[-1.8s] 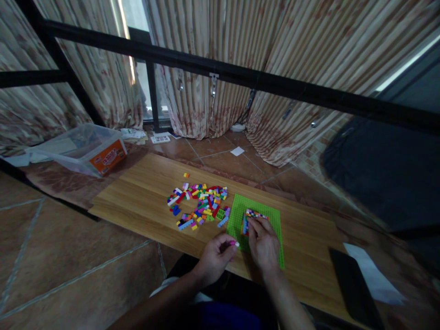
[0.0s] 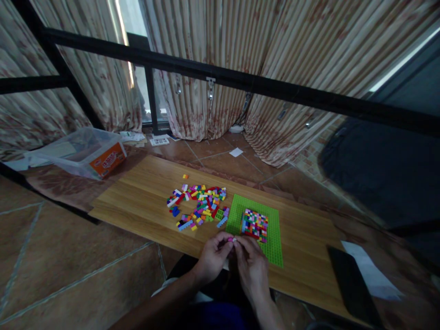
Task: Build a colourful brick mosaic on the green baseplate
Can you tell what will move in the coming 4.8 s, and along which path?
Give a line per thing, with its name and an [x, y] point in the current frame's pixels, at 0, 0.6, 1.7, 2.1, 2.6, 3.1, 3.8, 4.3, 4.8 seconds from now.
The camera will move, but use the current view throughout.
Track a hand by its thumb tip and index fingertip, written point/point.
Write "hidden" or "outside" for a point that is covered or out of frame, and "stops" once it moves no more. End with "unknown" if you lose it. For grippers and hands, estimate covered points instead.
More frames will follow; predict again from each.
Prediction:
small white brick: [234, 239] [234, 240] [235, 240] [235, 240] [235, 241] [253, 228] hidden hidden hidden
right hand: [237, 243]/[231, 240] [238, 244]/[232, 245] [238, 244]/[233, 238] [239, 244]/[234, 238] [238, 247]/[233, 242] [256, 231]/[252, 227] [251, 220]/[248, 218] [252, 220]/[249, 215] [253, 224]/[247, 219]

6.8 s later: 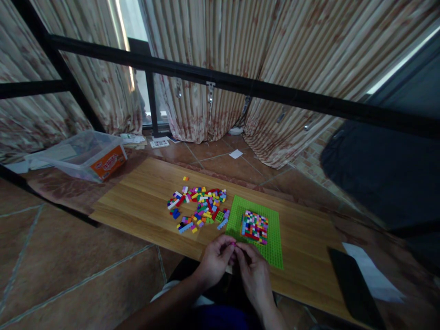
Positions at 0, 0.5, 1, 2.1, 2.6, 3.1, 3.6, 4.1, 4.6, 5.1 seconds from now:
left hand: [237, 246]/[237, 246] [236, 246]/[236, 246] [237, 246]/[237, 246] [232, 245]/[232, 246] [187, 178]/[187, 173] [191, 181]/[195, 181] [198, 179]/[202, 184] [172, 206]/[172, 199] [190, 207]/[188, 198] [198, 234]/[196, 211]
right hand: [238, 249]/[233, 247] [237, 252]/[232, 248] [237, 252]/[232, 248] [238, 254]/[233, 250] [233, 258]/[231, 250] [232, 258]/[231, 248] [233, 257]/[231, 248] [234, 256]/[231, 249] [233, 256]/[231, 249] [245, 251]/[241, 245]

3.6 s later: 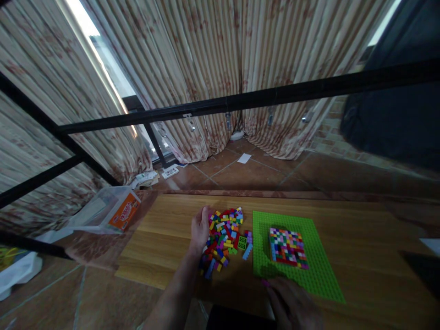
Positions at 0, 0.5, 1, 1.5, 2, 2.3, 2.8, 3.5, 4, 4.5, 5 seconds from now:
small pink brick: [265, 283] [265, 283] [266, 284] [274, 279] [285, 241] [282, 240] [281, 240] [280, 239] hidden hidden hidden
left hand: [207, 208]/[213, 211] [188, 248]/[187, 237] [206, 244]/[202, 231] [224, 273]/[214, 246] [225, 267]/[214, 239] [224, 267]/[215, 240] [224, 267]/[216, 241] [224, 266]/[216, 241] [223, 266]/[215, 242] [212, 261]/[213, 244] [211, 262]/[216, 252]
right hand: [273, 297]/[267, 284] [273, 295]/[267, 285] [272, 295]/[267, 285] [285, 289]/[277, 279] [290, 246]/[283, 241] [287, 243]/[280, 241] [285, 240]/[281, 242] [284, 240]/[279, 242] [282, 260]/[284, 225] [274, 253]/[270, 237] [227, 244]/[223, 242]

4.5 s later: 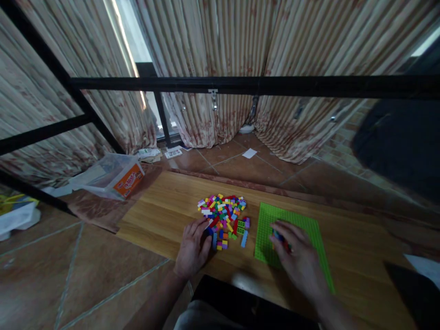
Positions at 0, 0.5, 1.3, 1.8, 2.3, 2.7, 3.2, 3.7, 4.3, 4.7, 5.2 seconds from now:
left hand: [209, 238]/[212, 223] [209, 238]/[214, 231] [208, 239]/[214, 230] [208, 239]/[214, 231] [208, 239]/[214, 231] [207, 239]/[214, 231] [207, 239]/[213, 231] [203, 231]/[205, 226] [200, 229]/[205, 227] [200, 227]/[207, 227] [197, 231]/[202, 230]
right hand: [271, 240]/[268, 226] [225, 226]/[222, 224] [229, 221]/[226, 220] [221, 221]/[223, 222] [228, 221]/[227, 224] [223, 220]/[224, 222] [222, 216]/[223, 219] [222, 223]/[221, 224] [220, 214]/[220, 214] [215, 215]/[211, 214] [219, 215]/[212, 213]

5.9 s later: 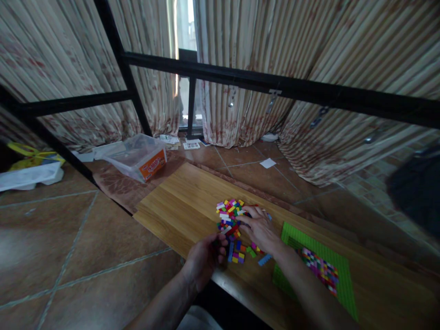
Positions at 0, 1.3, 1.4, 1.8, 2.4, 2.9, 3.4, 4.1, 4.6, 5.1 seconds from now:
handful of small bricks: [214, 249] [207, 245] [207, 245] [205, 244] [205, 247] [213, 248] [207, 251] [205, 254] [211, 254] [204, 253]
left hand: [218, 236]/[223, 238] [211, 231]/[215, 233] [211, 232]/[215, 233] [208, 232]/[213, 234] [209, 233]/[215, 235] [213, 234]/[221, 235] [212, 239]/[217, 239] [212, 240]/[216, 243] [213, 238]/[221, 242] [208, 238]/[213, 240]
right hand: [242, 227]/[235, 220] [232, 217]/[233, 220] [233, 218]/[233, 221] [240, 222]/[237, 224] [242, 230]/[236, 226] [234, 230]/[228, 225] [235, 224]/[235, 228] [241, 235]/[239, 237] [241, 235]/[237, 237] [222, 227]/[223, 226]

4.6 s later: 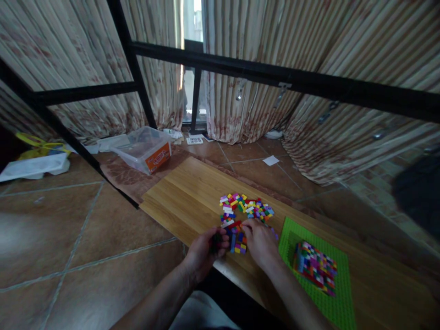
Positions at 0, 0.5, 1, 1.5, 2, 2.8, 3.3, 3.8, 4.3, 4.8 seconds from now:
handful of small bricks: [215, 242] [208, 241] [204, 236] [204, 239] [204, 241] [208, 241] [215, 236] [212, 240] [213, 239] hidden
left hand: [217, 227]/[224, 231] [212, 228]/[217, 230] [202, 222]/[211, 224] [208, 224]/[213, 226] [209, 226]/[211, 231] [213, 227]/[217, 232] [217, 222]/[222, 227] [220, 227]/[222, 230] stops
right hand: [244, 226]/[240, 228] [225, 218]/[226, 217] [222, 219]/[222, 220] [236, 213]/[233, 214] [229, 223]/[232, 219] [232, 219]/[234, 220] [233, 218]/[232, 215] [233, 226]/[235, 223] [229, 223]/[229, 222] [228, 218]/[229, 220]

